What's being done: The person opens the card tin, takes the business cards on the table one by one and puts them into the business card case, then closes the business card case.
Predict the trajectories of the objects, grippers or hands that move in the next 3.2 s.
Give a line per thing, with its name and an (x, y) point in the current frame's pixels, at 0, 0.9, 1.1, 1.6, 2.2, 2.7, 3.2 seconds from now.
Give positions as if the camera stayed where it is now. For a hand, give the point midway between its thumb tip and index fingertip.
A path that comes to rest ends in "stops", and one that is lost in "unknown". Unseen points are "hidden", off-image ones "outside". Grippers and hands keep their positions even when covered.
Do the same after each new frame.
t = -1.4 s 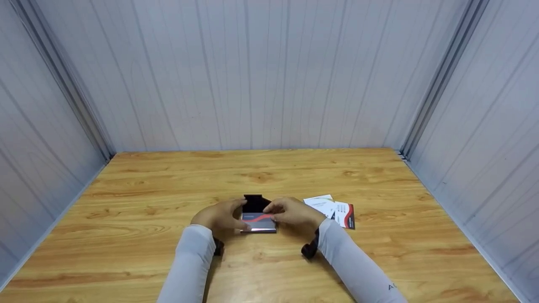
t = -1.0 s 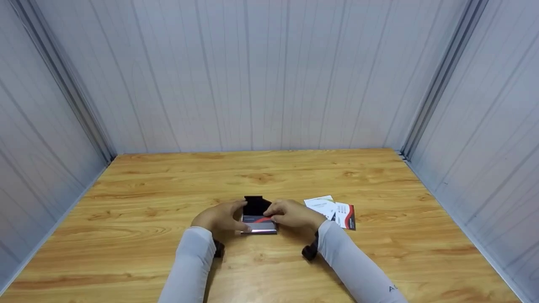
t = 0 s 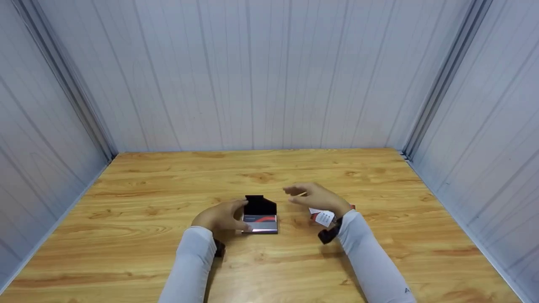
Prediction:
white business card with gold trim: (314, 210) (314, 210) (314, 210) (321, 205) (320, 206) (320, 203) (316, 199)
right hand: (283, 194) (315, 192) (318, 196) (320, 201) (319, 202) (322, 196) (319, 189)

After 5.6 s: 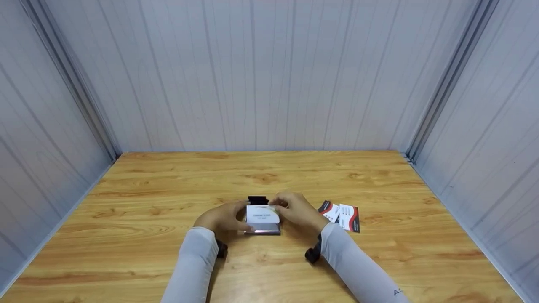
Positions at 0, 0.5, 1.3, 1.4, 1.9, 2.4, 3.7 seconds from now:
right hand: (269, 206) (269, 213) (269, 216) (269, 216) (268, 218) (272, 215) (327, 193)

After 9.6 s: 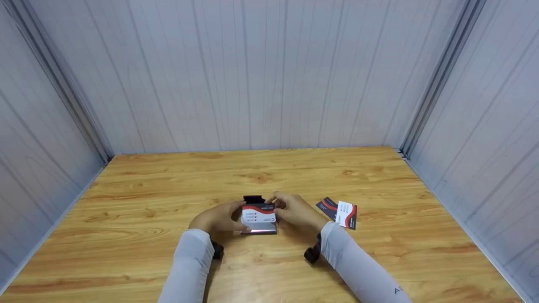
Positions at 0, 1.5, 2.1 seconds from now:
right hand: (268, 205) (267, 215) (294, 196)

